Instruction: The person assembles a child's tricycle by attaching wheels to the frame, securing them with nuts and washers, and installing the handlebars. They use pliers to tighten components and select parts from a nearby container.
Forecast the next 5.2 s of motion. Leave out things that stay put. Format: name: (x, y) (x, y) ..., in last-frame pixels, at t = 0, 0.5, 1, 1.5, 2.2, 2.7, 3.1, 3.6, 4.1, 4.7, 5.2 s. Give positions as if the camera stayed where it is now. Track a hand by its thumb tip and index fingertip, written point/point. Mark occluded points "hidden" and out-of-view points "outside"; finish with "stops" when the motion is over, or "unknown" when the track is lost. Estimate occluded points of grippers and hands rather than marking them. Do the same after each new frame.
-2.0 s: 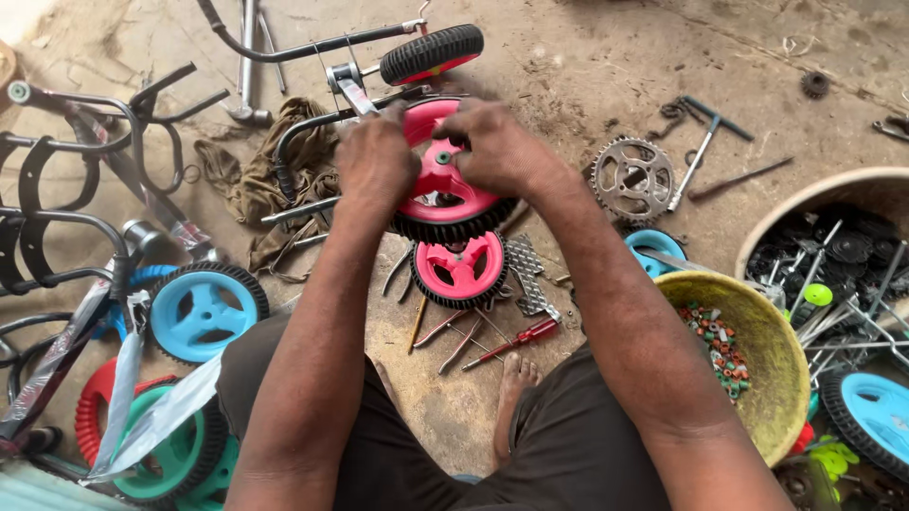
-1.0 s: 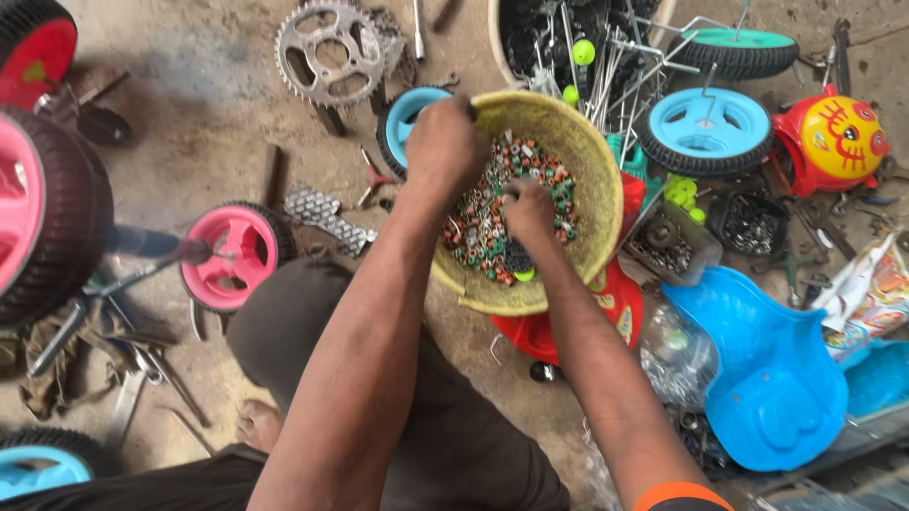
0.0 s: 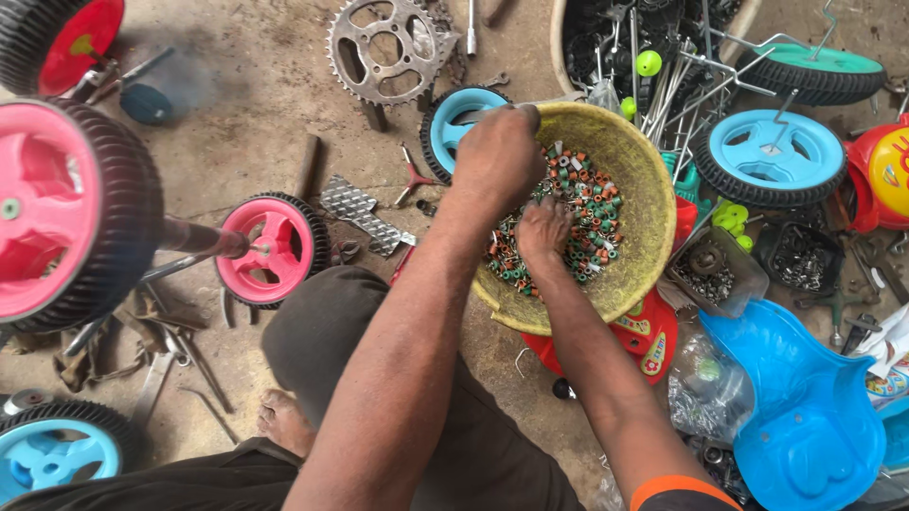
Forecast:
pink wheel with black tyre: (40, 213) (40, 213) (86, 199) (82, 217) (98, 225) stops
left hand: (521, 143)/(527, 132) (257, 101)/(230, 57) (2, 225)/outside outside (18, 253)/(5, 236) (22, 254)/(12, 242) (22, 256)/(12, 248) (21, 254)/(19, 247) (20, 256)/(17, 249) (27, 258)/(19, 251) (17, 261)/(14, 255)
right hand: (535, 206)/(539, 209) (518, 185)/(526, 168) outside outside (23, 228)/(0, 226) (22, 222)/(17, 224) (8, 235)/(2, 237) (30, 233)/(25, 233) (23, 242)/(18, 239) (61, 255)/(47, 240) (44, 251)/(45, 235)

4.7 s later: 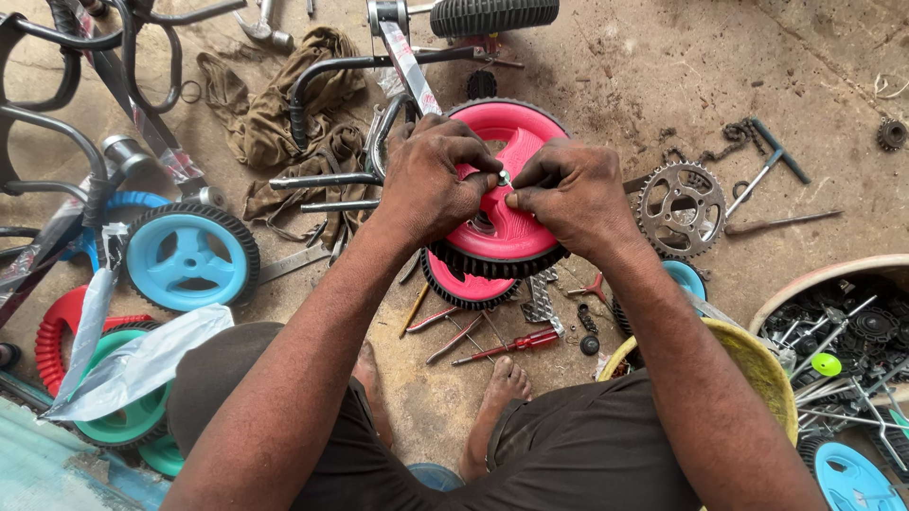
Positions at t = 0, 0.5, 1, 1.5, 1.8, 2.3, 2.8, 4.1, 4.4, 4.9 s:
pink wheel with black tyre: (503, 185) (504, 185) (498, 186) (496, 186) (495, 186) (492, 180) (497, 183) (506, 207) (507, 185) (514, 175)
small metal pin: (506, 177) (503, 177) (493, 177) (490, 174) (487, 178) (485, 166) (491, 172) (500, 174) stops
left hand: (491, 183)/(491, 175) (492, 183)/(490, 177) (491, 180)/(490, 171) (489, 182)/(485, 170) (478, 175)/(482, 156) (478, 166)/(481, 147) (503, 181)/(478, 165) (473, 175)/(474, 163) (506, 203)/(447, 154) (510, 179)/(470, 132)
right hand: (514, 201)/(523, 189) (508, 190)/(521, 183) (513, 199)/(517, 187) (509, 188)/(521, 182) (512, 184)/(515, 173) (505, 179)/(514, 168) (511, 182)/(496, 155) (377, 361)/(373, 347) (379, 333)/(376, 315) (377, 332)/(374, 312)

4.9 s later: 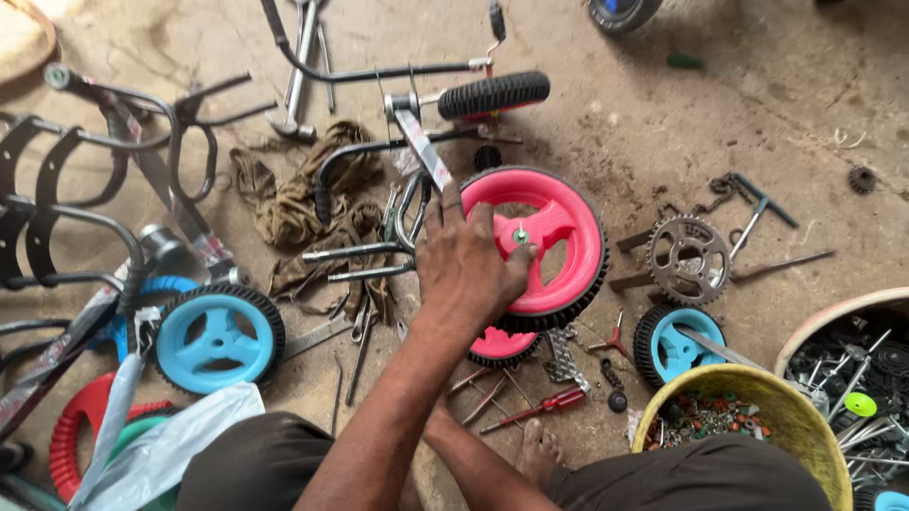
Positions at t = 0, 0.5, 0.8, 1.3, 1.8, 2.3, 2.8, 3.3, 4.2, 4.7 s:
metal pliers: hidden (578, 458) (607, 221) (531, 202) (529, 202) (531, 199) (528, 205) (531, 193) stops
left hand: (523, 249)/(480, 210) (513, 252)/(509, 226) (516, 252)/(509, 213) (516, 252)/(519, 219) (514, 253)/(516, 220) (516, 255)/(518, 222) (516, 254)/(515, 222) (515, 256)/(515, 216) (512, 254)/(515, 224) (513, 255)/(518, 226)
right hand: (390, 408)/(384, 387) (656, 493)/(620, 450) (692, 206)/(625, 192) (545, 177)/(537, 150) (548, 177)/(519, 151) (549, 175)/(519, 148) (534, 185)/(539, 152) (556, 155)/(510, 127) (541, 155)/(508, 128) (543, 150)/(534, 128)

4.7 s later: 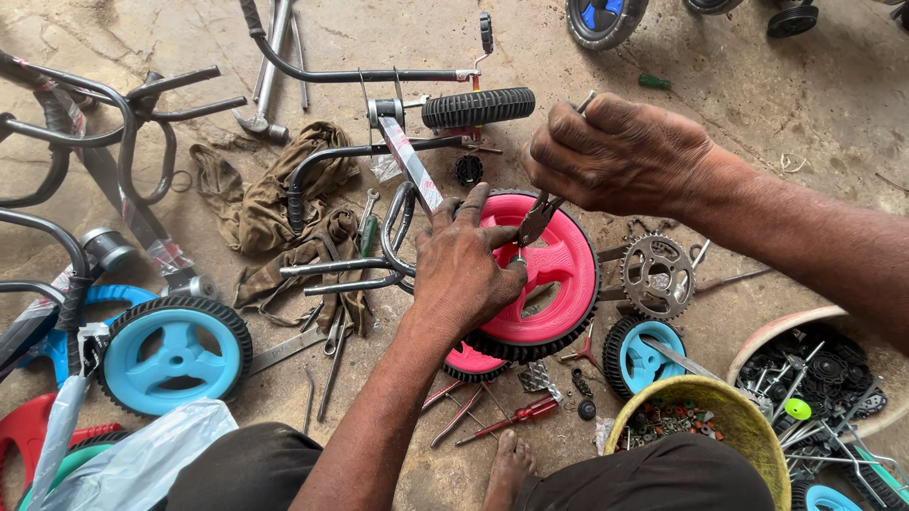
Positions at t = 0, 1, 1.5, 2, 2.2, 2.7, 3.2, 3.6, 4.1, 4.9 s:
pink wheel with black tyre: (520, 273) (520, 273) (517, 272) (531, 279) (529, 286) (535, 289) (532, 284) (537, 292) (527, 286) (521, 287)
metal pliers: (543, 213) (587, 259) (591, 264) (587, 321) (600, 323) (621, 268) (568, 262) (563, 256) (617, 208) (575, 247)
left hand: (517, 271)/(521, 240) (558, 286)/(518, 252) (559, 287)/(510, 256) (546, 267)/(526, 264) (553, 267)/(527, 267) (552, 294)/(530, 269) (549, 291)/(525, 267) (546, 298)/(532, 273) (524, 281)/(541, 262) (523, 281)/(526, 262)
right hand: (560, 167)/(554, 143) (654, 267)/(645, 236) (643, 293)/(653, 249) (630, 382)/(635, 384) (620, 360)/(629, 359) (702, 285)/(642, 241) (650, 257)/(594, 218) (576, 199)/(619, 199) (683, 217)/(674, 227) (629, 224)/(585, 191)

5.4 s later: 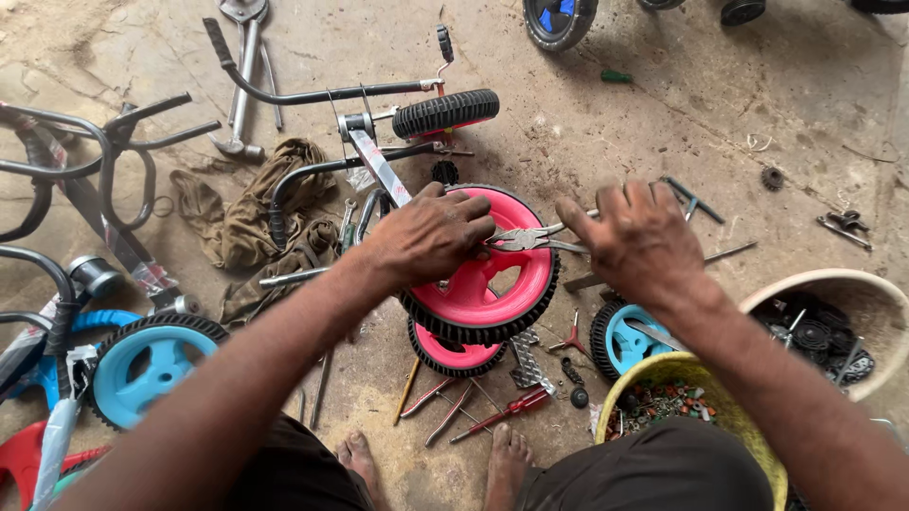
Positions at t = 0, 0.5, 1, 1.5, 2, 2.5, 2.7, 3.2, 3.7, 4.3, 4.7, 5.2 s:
pink wheel with black tyre: (479, 260) (477, 259) (472, 271) (470, 270) (450, 261) (460, 247) (485, 248) (546, 250) (554, 249) (552, 246) (555, 252) (543, 253)
tricycle frame with front wheel and handlebars: (379, 168) (390, 163) (385, 171) (385, 174) (366, 162) (378, 157) (389, 160) (416, 157) (417, 167) (424, 162) stops
metal pliers: (534, 238) (526, 274) (539, 280) (559, 231) (583, 273) (593, 259) (587, 292) (625, 261) (590, 248) (589, 232) (601, 240) (567, 205)
small metal pin: hidden hidden hidden hidden hidden (535, 376) (535, 376) (535, 376) (496, 262) (522, 245) (539, 250) (541, 246)
left hand: (489, 252)/(480, 234) (482, 257)/(482, 231) (465, 261)/(472, 245) (486, 283)/(445, 275) (461, 246)/(443, 208) (446, 232)/(398, 192) (469, 250)/(437, 235) (533, 235)/(467, 187) (542, 232)/(489, 197) (540, 228)/(487, 192) (543, 235)/(492, 197) (533, 235)/(483, 189)
right hand: (595, 211)/(562, 199) (587, 321)/(564, 265) (571, 307)/(559, 268) (555, 276)/(554, 260) (601, 305)/(573, 287) (611, 298)/(584, 277) (608, 339)/(589, 299) (668, 283)/(662, 285) (669, 245)/(708, 270) (653, 217)/(714, 231) (674, 242)/(656, 235) (580, 156)/(589, 149)

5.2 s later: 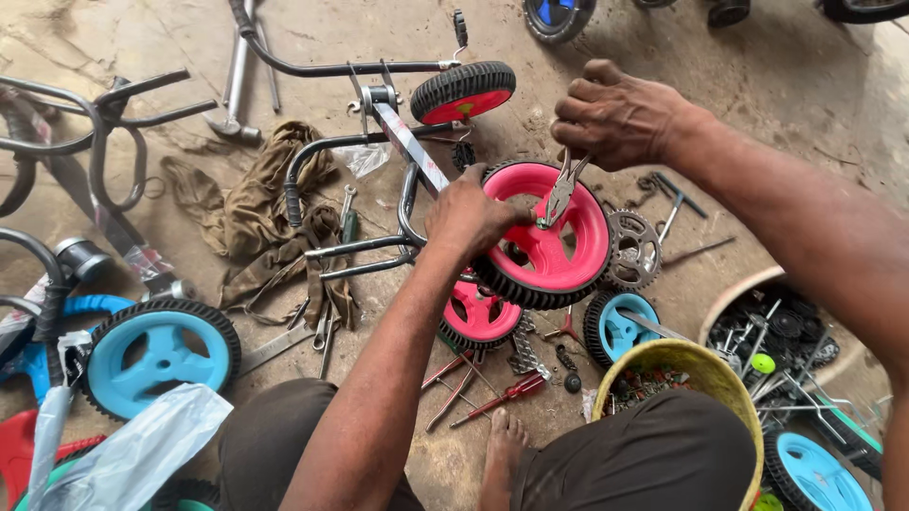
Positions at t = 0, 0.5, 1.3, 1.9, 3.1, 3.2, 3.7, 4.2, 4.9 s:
pink wheel with black tyre: (543, 230) (543, 224) (544, 217) (530, 220) stops
metal pliers: (564, 185) (601, 175) (564, 189) (555, 181) (542, 185) (542, 186) (537, 184) (533, 181) (559, 195)
left hand: (535, 213)/(481, 168) (500, 195)/(464, 165) (520, 191)/(472, 168) (541, 215)/(497, 194) (535, 216)/(514, 190) stops
right hand: (578, 136)/(585, 130) (668, 177)/(620, 159) (600, 183)/(597, 165) (606, 180)/(624, 168) (599, 195)/(613, 170) (602, 199)/(612, 177) (594, 185)/(595, 170) (577, 175)/(588, 168) (612, 194)/(637, 205)

